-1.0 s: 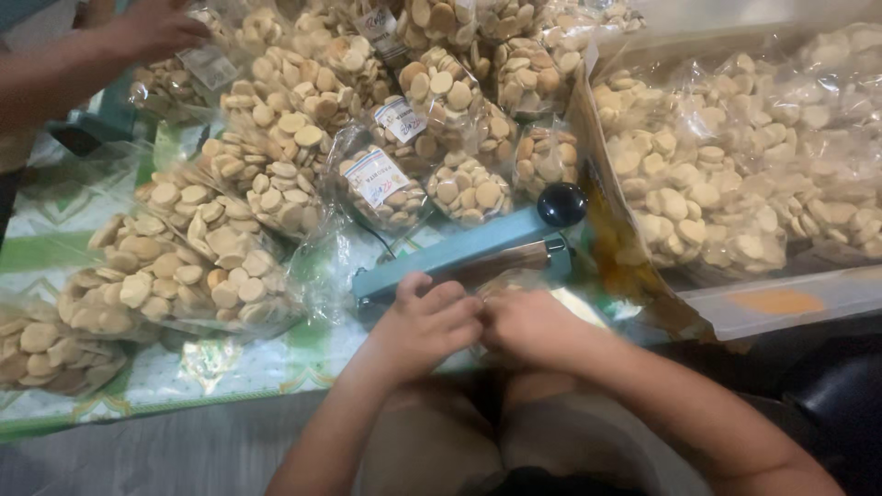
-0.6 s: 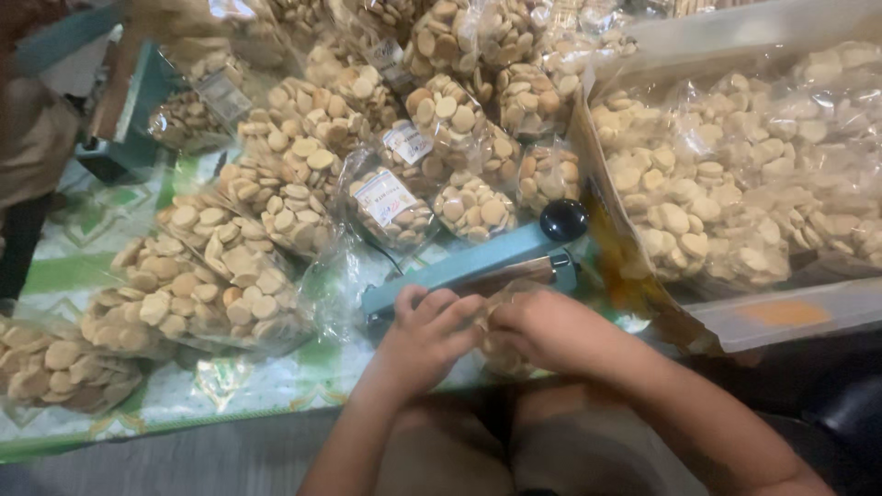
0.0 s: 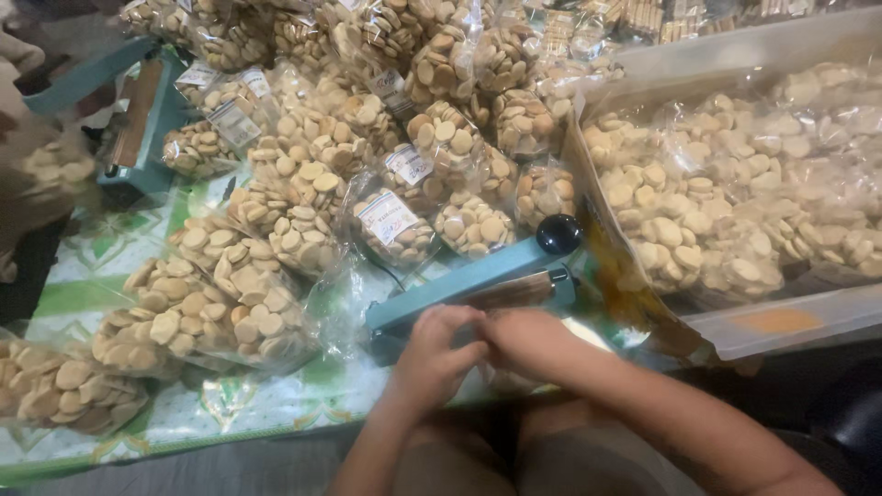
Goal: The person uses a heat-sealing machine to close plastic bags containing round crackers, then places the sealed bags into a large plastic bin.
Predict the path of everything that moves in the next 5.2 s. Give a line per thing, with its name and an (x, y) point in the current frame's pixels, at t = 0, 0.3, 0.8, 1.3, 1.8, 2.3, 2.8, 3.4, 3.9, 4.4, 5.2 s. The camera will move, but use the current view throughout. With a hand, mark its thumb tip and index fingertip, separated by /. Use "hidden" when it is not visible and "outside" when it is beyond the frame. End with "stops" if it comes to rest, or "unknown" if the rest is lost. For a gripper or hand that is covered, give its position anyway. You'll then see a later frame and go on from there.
small clear bag of round crackers: (507, 361) (510, 346) (515, 345) (518, 346) (516, 362) (521, 359) (517, 354) (514, 358) (509, 349) stops
left hand: (474, 358)/(481, 348) (470, 355)/(475, 345) (510, 415)/(449, 318) (474, 342)/(492, 307) (481, 334)/(492, 329) (490, 340)/(486, 323) (484, 334)/(478, 309) (486, 349)/(496, 338) (495, 385)/(480, 371) (511, 369)/(503, 354) (502, 357)/(495, 347)
right hand: (488, 355)/(486, 340) (539, 386)/(519, 352) (574, 346)/(555, 297) (548, 313)/(532, 301) (533, 327)/(530, 321) (538, 324)/(537, 318) (535, 321)/(537, 318) (537, 383)/(530, 326) (537, 380)/(543, 368) (545, 366)/(543, 357) (535, 351)/(531, 347)

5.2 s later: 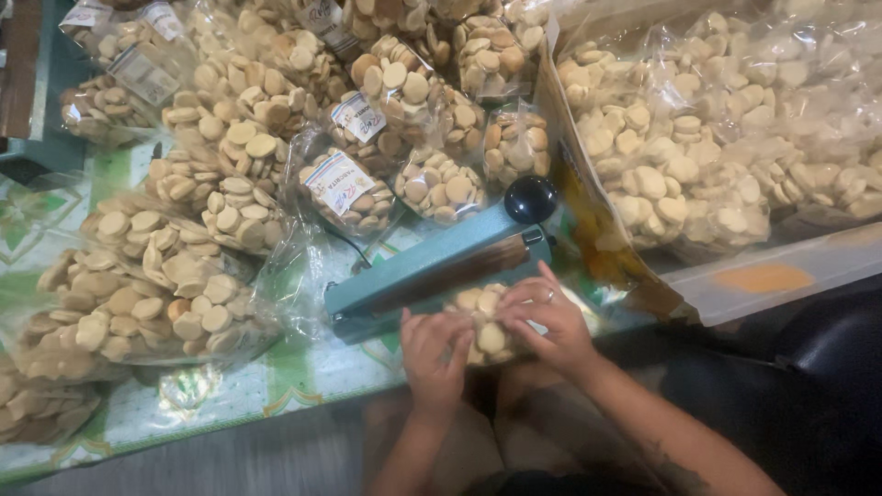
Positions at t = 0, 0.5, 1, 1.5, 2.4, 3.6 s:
left hand: (474, 334)/(466, 325) (483, 324)/(447, 285) (491, 331)/(457, 296) (489, 336)/(471, 311) (464, 335)/(457, 333) (413, 301)/(412, 310)
right hand: (509, 323)/(505, 321) (507, 327)/(522, 303) (510, 332)/(513, 320) (512, 322)/(514, 316) (506, 327)/(508, 317) (486, 263)/(484, 253)

